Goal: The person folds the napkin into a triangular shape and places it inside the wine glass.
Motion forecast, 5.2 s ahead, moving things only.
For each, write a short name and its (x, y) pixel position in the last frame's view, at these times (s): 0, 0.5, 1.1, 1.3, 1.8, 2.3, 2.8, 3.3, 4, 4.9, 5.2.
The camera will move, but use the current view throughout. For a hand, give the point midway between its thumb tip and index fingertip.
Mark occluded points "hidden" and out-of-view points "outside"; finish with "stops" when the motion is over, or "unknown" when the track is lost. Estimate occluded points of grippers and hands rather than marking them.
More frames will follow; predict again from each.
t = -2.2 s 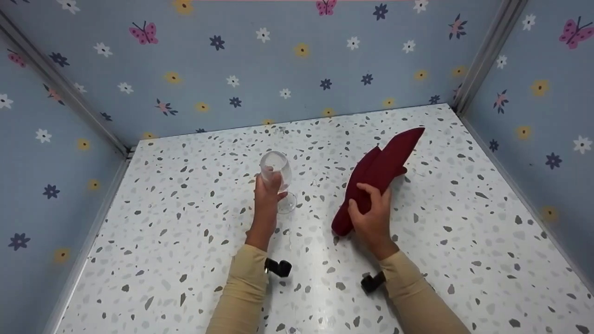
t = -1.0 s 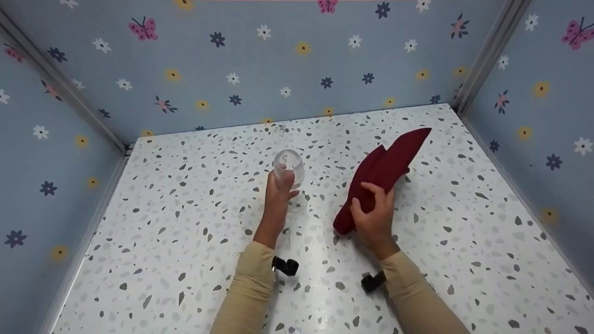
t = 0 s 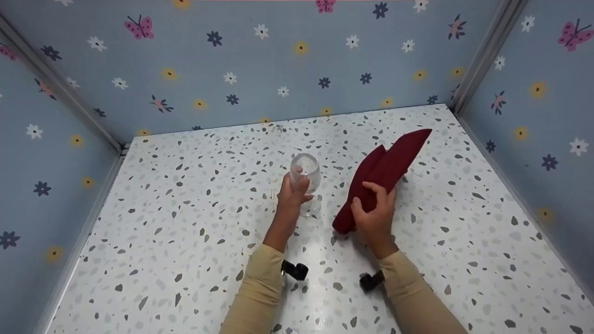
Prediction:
dark red cloth napkin: (380, 175) (382, 175) (383, 176) (385, 175) (388, 164) (392, 160) (396, 155) (397, 149) (395, 145) (399, 141) (398, 138)
right hand: (352, 186) (356, 185) (358, 183) (360, 182) (362, 171) (366, 168) (369, 163) (370, 157) (368, 152) (372, 143) (372, 141)

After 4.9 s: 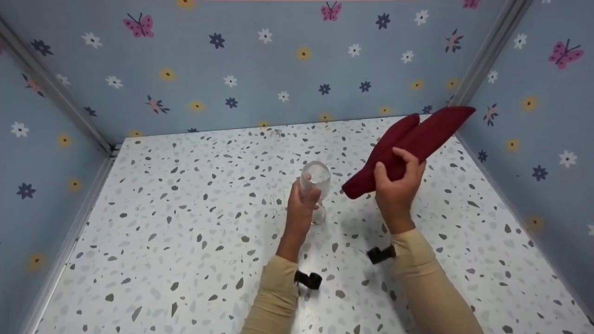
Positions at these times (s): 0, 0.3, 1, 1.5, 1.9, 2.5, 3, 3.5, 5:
dark red cloth napkin: (406, 149) (405, 147) (405, 142) (402, 137) (399, 132) (393, 129) (386, 128) (381, 125) (366, 119)
right hand: (379, 151) (379, 149) (378, 143) (374, 138) (371, 133) (364, 131) (357, 130) (348, 131) (327, 139)

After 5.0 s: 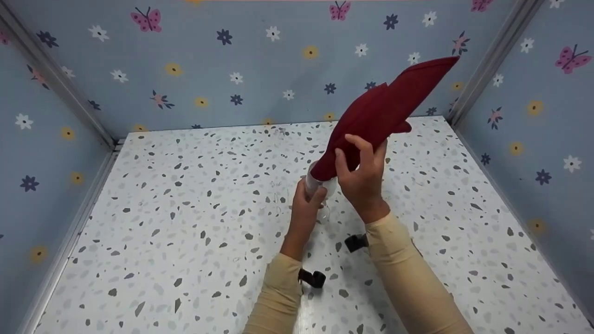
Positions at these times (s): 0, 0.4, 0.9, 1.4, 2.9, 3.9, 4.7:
dark red cloth napkin: (375, 119) (372, 119) (369, 121) (368, 123) (362, 127) (355, 132) (352, 138)
right hand: (335, 138) (333, 139) (331, 141) (329, 143) (323, 147) (318, 153) (317, 156)

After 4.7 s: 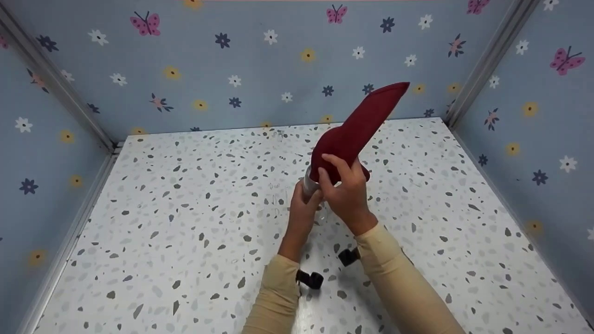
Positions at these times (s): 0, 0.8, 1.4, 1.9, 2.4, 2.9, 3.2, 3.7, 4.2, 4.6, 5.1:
dark red cloth napkin: (349, 139) (350, 145) (351, 152) (351, 153) (350, 153) (350, 155) (349, 155) (349, 155) (347, 156) stops
left hand: (311, 178) (311, 177) (311, 176) (310, 177) (308, 182) (308, 183) (309, 184) (307, 184) (290, 176) (291, 171) (294, 163)

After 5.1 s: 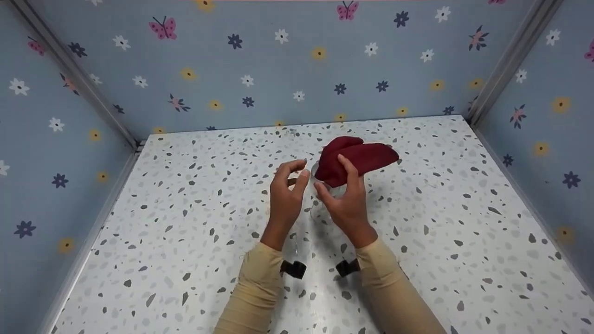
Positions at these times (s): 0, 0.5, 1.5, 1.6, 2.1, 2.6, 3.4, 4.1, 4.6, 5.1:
dark red cloth napkin: (350, 159) (352, 159) (349, 159) (350, 159) (351, 153) (349, 154) (352, 149) (346, 140) stops
left hand: (300, 162) (317, 155) (329, 151) (328, 151) (323, 148) (327, 148) (327, 146) (318, 144) (317, 141) (329, 142)

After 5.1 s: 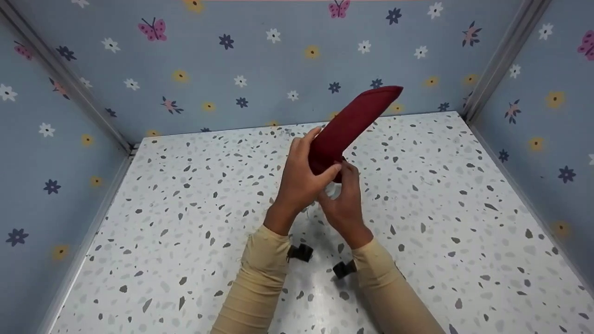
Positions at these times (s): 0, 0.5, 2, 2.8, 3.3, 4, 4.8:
dark red cloth napkin: (342, 136) (329, 138) (316, 147) (304, 159) (299, 161) (301, 165) (300, 168)
left hand: (323, 142) (310, 138) (292, 128) (280, 128) (273, 129) (273, 135) (270, 143)

